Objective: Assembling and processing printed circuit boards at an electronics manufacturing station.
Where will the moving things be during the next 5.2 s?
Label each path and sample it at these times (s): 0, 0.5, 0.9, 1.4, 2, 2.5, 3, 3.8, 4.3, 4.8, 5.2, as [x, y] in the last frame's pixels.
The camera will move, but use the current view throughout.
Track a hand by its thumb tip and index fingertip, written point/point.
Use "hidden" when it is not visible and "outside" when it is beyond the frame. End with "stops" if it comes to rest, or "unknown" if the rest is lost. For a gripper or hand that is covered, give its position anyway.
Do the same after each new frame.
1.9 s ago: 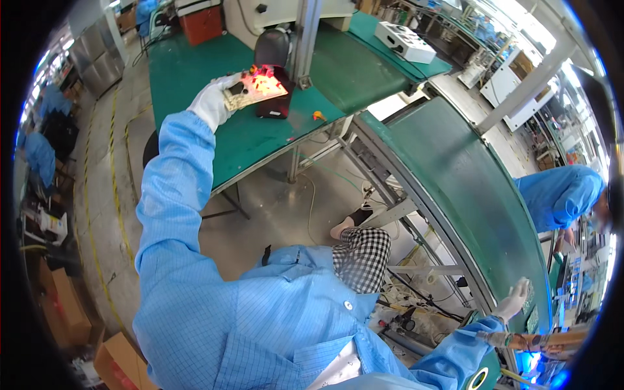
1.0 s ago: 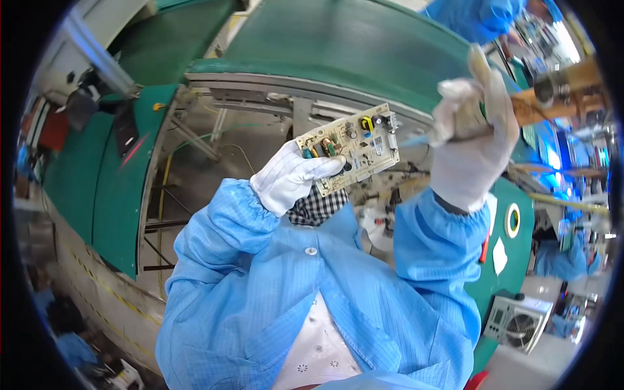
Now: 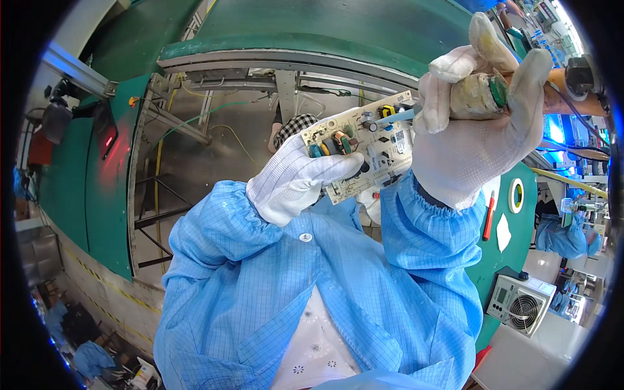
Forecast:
beige and green circuit board: [361, 146] [353, 153] [352, 154] [347, 152] [336, 138] [319, 119] [301, 101] [119, 51] [112, 50] stops
beige and green circuit board: [605, 194] [605, 194] [605, 194] [605, 194] [605, 194] [605, 194] [605, 194] [605, 194] [516, 7] [430, 21] [330, 4]
orange glue dispenser with blue nozzle: [512, 96] [512, 91] [512, 90] [511, 95] [508, 97] [501, 94] [506, 80] hidden hidden hidden hidden
left hand: [362, 163]/[367, 142] [337, 160]/[347, 142] [336, 161]/[349, 143] [321, 156]/[330, 135] [303, 132]/[321, 122] unknown
right hand: [539, 102]/[497, 34] [544, 100]/[499, 34] [543, 98]/[495, 36] [549, 107]/[493, 40] [547, 101]/[479, 32] [554, 109]/[478, 33] [573, 146]/[515, 48] [493, 93]/[496, 100] [500, 93]/[501, 80] [421, 49]/[420, 40] [442, 42]/[447, 40]

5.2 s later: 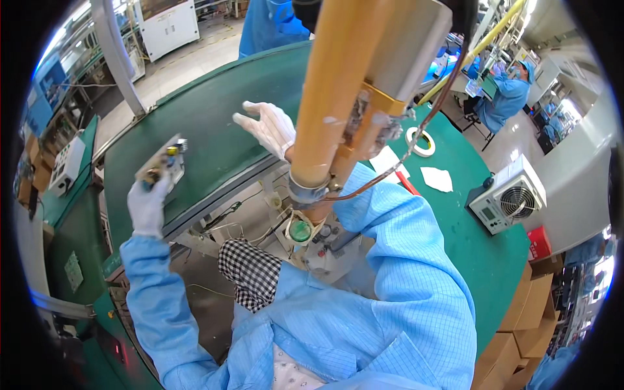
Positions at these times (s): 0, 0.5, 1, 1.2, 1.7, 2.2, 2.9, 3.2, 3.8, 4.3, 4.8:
beige and green circuit board: [163, 164] [126, 310] [123, 374] [119, 371] [114, 364] [107, 363] [181, 276] [218, 263] [234, 266] [228, 269] [214, 277]
orange glue dispenser with blue nozzle: [314, 166] [314, 166] [314, 166] [314, 166] [314, 166] [314, 166] [341, 144] [185, 204] [187, 228] [195, 222] [210, 186]
left hand: [163, 176]/[157, 163] [121, 326]/[121, 311] [123, 384]/[120, 374] [118, 382]/[115, 372] [114, 379]/[111, 371] [105, 377]/[102, 372] [179, 288]/[179, 269] [218, 269]/[221, 248] [245, 279]/[237, 252] [239, 276]/[240, 258] [250, 299]/[223, 276]
right hand: [236, 125]/[244, 114] [270, 133]/[271, 126] [268, 127]/[270, 120] [267, 127]/[269, 120] [268, 127]/[270, 120] [266, 127]/[267, 118] [323, 129]/[297, 103] [218, 153]/[196, 122] [209, 163]/[176, 154] [202, 168]/[168, 161] [215, 146]/[178, 145]

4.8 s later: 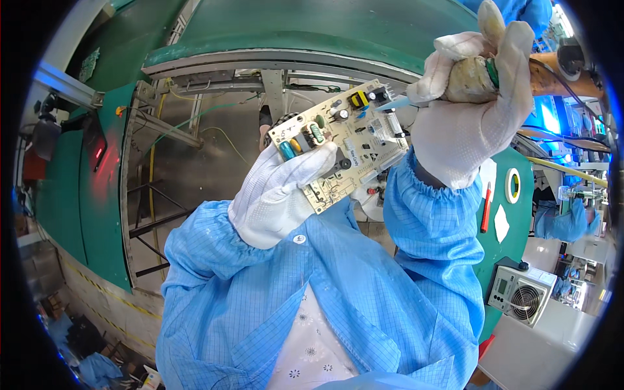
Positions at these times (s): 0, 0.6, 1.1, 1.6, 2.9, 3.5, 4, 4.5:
beige and green circuit board: [339, 145] [337, 152] [331, 150] [329, 150] [284, 110] [104, 52] [108, 43] [117, 28]
beige and green circuit board: [507, 78] [507, 78] [507, 78] [507, 78] [507, 78] [507, 78] [507, 78] [500, 67]
orange glue dispenser with blue nozzle: [509, 77] [509, 50] [499, 69] [499, 69] [524, 82] [589, 148] stops
left hand: [334, 196]/[343, 151] [316, 162]/[328, 134] [311, 181]/[317, 144] [303, 164]/[315, 138] [254, 104]/[283, 96] [115, 45]/[113, 42] [115, 47]/[101, 52] outside
right hand: [532, 60]/[466, 1] [533, 62]/[466, 2] [535, 64]/[467, 1] [538, 68]/[469, 3] [566, 117]/[511, 33] [480, 75]/[481, 83] [501, 99]/[507, 83] [499, 79]/[498, 78]

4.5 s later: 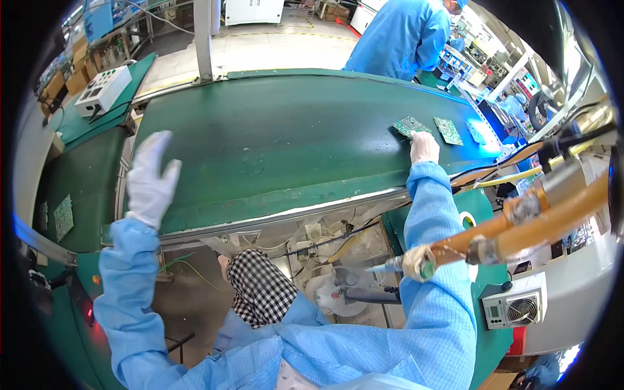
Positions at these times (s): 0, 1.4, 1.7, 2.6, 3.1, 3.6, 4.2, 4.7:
beige and green circuit board: [410, 128] [154, 279] [125, 300] [101, 307] [124, 298] [319, 249] [357, 248] [353, 250]
orange glue dispenser with blue nozzle: [458, 249] [458, 249] [458, 249] [458, 249] [458, 249] [428, 144] [425, 153] [431, 158]
left hand: [170, 165]/[163, 136] [148, 305]/[134, 267] [124, 321]/[121, 301] [92, 324]/[87, 314] [122, 311]/[113, 287] [312, 256]/[309, 232] [341, 272]/[348, 252] [334, 276]/[350, 260]
right hand: [414, 139]/[413, 137] [375, 153]/[376, 148] [378, 145]/[378, 141] [377, 144]/[380, 138] [492, 169]/[454, 131] [433, 166]/[409, 136] [432, 180]/[398, 155] [399, 198]/[419, 176]

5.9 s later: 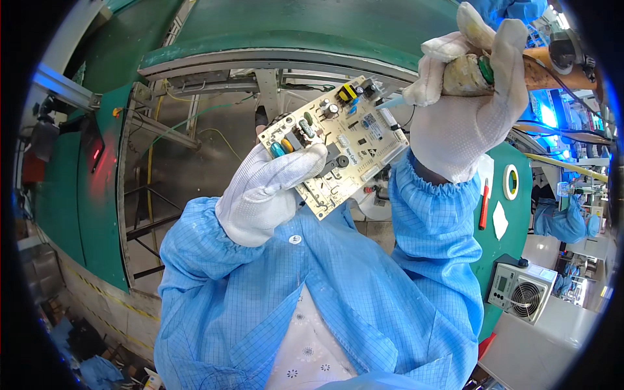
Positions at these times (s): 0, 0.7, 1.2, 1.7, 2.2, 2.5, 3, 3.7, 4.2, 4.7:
beige and green circuit board: [334, 146] [327, 147] [317, 139] [298, 123] [118, 48] [98, 57] [90, 77] stops
beige and green circuit board: [508, 82] [508, 82] [508, 82] [508, 82] [508, 82] [508, 82] [508, 82] [502, 69] [417, 25] [367, 16]
orange glue dispenser with blue nozzle: [505, 73] [505, 76] [500, 86] [517, 75] [567, 162] stops
left hand: [304, 158]/[317, 142] [298, 160]/[310, 128] [271, 144]/[287, 128] [282, 147]/[286, 119] [125, 49]/[127, 42] [111, 60]/[96, 59] [271, 22]/outside [267, 21]/[258, 6] [342, 25]/outside [342, 18]/[352, 3]
right hand: [507, 53]/[475, 11] [524, 55]/[465, 10] [530, 57]/[448, 0] [556, 96]/[488, 24] [500, 72]/[477, 72] [474, 66]/[468, 75] [491, 81]/[511, 79] [507, 82]/[509, 76] [440, 33]/[432, 8] [459, 10]/[462, 1]

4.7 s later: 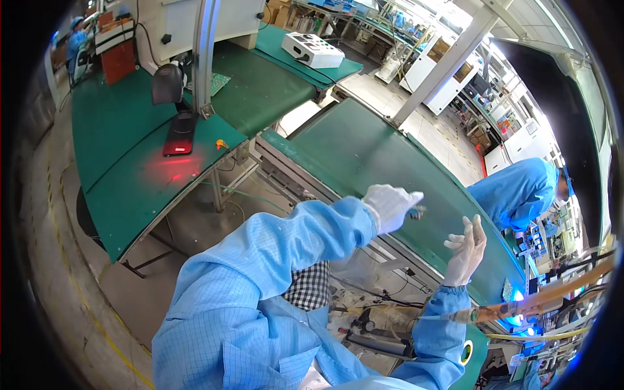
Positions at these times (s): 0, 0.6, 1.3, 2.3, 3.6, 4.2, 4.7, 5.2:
beige and green circuit board: [414, 211] [256, 167] [164, 146] [167, 131] [376, 295] [377, 294] [374, 291] [370, 290]
orange glue dispenser with blue nozzle: [492, 312] [492, 312] [492, 312] [492, 312] [461, 283] [457, 283] [460, 280] [461, 279]
left hand: [402, 208]/[412, 200] [248, 166]/[259, 154] [151, 144]/[163, 142] [152, 125]/[155, 121] [352, 299]/[364, 288] [360, 297]/[364, 292] [353, 287]/[362, 282] [349, 291]/[357, 282]
right hand: [471, 227]/[477, 218] [440, 258]/[444, 255] [442, 257]/[446, 254] [454, 256]/[457, 249] [483, 270]/[471, 239] [476, 270]/[470, 239] [475, 268]/[474, 241] [470, 267]/[474, 242]

